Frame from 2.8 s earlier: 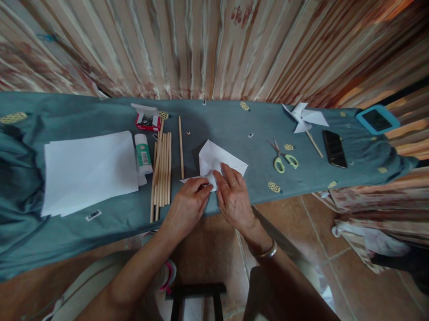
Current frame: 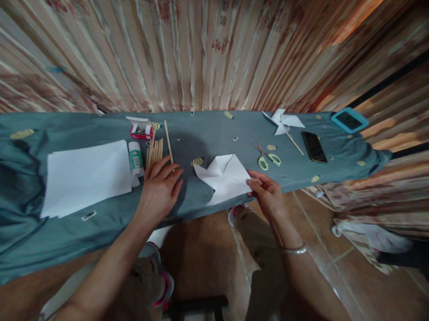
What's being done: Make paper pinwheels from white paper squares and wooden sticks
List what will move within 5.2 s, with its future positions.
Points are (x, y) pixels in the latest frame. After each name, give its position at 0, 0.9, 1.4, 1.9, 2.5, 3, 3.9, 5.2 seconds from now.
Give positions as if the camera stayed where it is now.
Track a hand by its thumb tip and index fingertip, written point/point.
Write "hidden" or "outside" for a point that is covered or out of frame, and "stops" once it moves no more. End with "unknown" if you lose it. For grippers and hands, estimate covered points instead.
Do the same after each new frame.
white folded paper pinwheel: (223, 177) (213, 178) (212, 177) (209, 174) stops
left hand: (183, 180)/(186, 174) (214, 204)/(216, 195) (212, 197)/(214, 192) (207, 194)/(210, 186) (206, 197)/(212, 192) (205, 197)/(210, 194) stops
right hand: (246, 180)/(248, 173) (234, 198)/(221, 189) (227, 198)/(222, 188) (221, 188)/(219, 180) (219, 196)/(210, 183) (217, 197)/(206, 184) (218, 195)/(208, 184) (212, 188)/(205, 178)

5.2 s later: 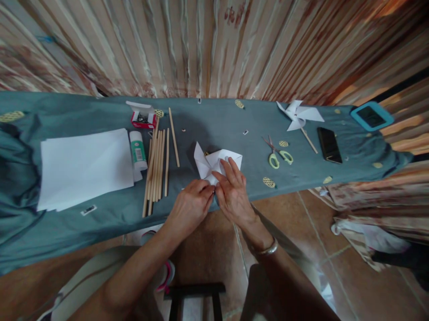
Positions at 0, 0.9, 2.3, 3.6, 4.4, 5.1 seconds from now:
white folded paper pinwheel: (214, 169) (216, 169) (219, 175) (221, 176) (222, 173) (222, 172)
left hand: (212, 193)/(214, 193) (212, 194)/(217, 184) (222, 201)/(225, 196) (214, 203)/(222, 191) (214, 200)/(222, 194) (210, 197)/(221, 192)
right hand: (220, 184)/(212, 173) (235, 161)/(234, 147) (251, 189)/(238, 178) (228, 184)/(226, 184) (229, 187)/(225, 181) (229, 190)/(223, 185)

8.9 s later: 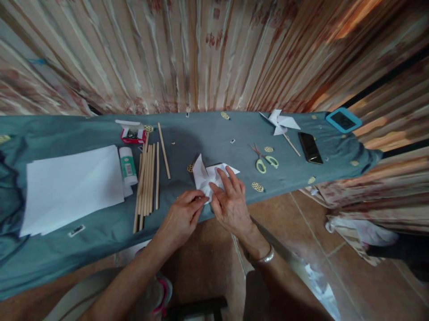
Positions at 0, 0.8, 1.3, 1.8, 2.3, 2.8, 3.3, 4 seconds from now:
left hand: (202, 205)/(212, 202) (203, 205)/(213, 202) (202, 206)/(211, 201) (201, 207)/(210, 202) (203, 207)/(211, 198) (198, 196)/(185, 169) (210, 210)/(212, 200) (205, 205)/(211, 198)
right hand: (214, 195)/(208, 186) (213, 193)/(208, 187) (214, 193)/(208, 187) (239, 181)/(228, 171) (225, 182)/(232, 168) (225, 180)/(232, 165) (222, 200)/(217, 196) (216, 190)/(216, 189)

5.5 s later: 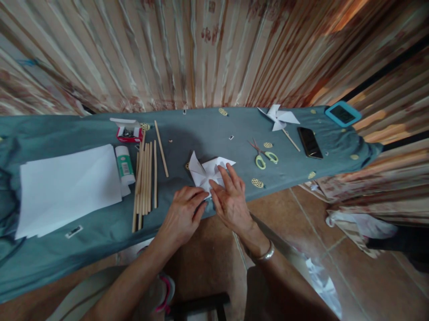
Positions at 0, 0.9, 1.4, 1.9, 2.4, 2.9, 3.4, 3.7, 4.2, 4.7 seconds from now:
white folded paper pinwheel: (208, 176) (210, 176) (212, 175) (213, 174) (208, 169) (210, 176) (209, 184) (208, 186) (207, 190) (201, 197)
left hand: (205, 202)/(211, 197) (205, 185)/(193, 158) (212, 183)/(194, 149) (207, 178)/(204, 153) (203, 171)/(192, 148) (206, 176)/(190, 149) (205, 184)/(187, 150) (204, 185)/(190, 150) (209, 197)/(201, 181) (204, 204)/(201, 201)
right hand: (214, 190)/(208, 183) (215, 191)/(209, 182) (214, 195)/(211, 185) (212, 198)/(211, 182) (221, 197)/(221, 176) (218, 183)/(224, 159) (209, 189)/(222, 159) (206, 189)/(222, 160) (208, 195)/(215, 172) (202, 202)/(208, 175)

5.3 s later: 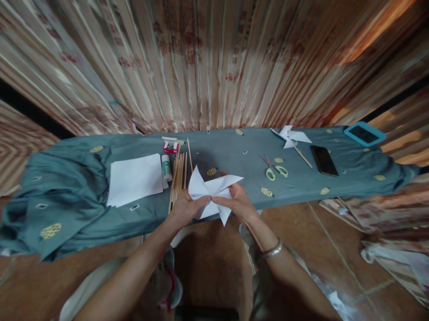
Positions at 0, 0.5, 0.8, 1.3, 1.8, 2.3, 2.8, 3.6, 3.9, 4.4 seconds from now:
white folded paper pinwheel: (212, 194) (142, 163) (138, 165) (127, 162) (137, 166) (159, 169) (171, 170) (186, 168) stops
small metal thumbtack: (198, 152) (198, 152) (198, 152) (197, 153) (195, 153) (209, 172) (217, 173) (225, 170) (223, 173) (221, 172)
left hand: (212, 198)/(209, 194) (148, 167)/(142, 166) (141, 167)/(137, 167) (132, 166)/(128, 169) (139, 168)/(135, 168) (159, 172)/(156, 170) (171, 171)/(166, 171) (185, 169)/(181, 168) (186, 170)/(183, 168) (184, 173)/(181, 173)
right hand: (212, 199)/(217, 179) (215, 178)/(212, 176) (203, 156)/(199, 155) (197, 154)/(195, 152) (197, 156)/(192, 155) (212, 173)/(209, 173) (221, 176)/(215, 175) (227, 175)/(222, 171) (225, 176)/(220, 175) (223, 175)/(220, 177)

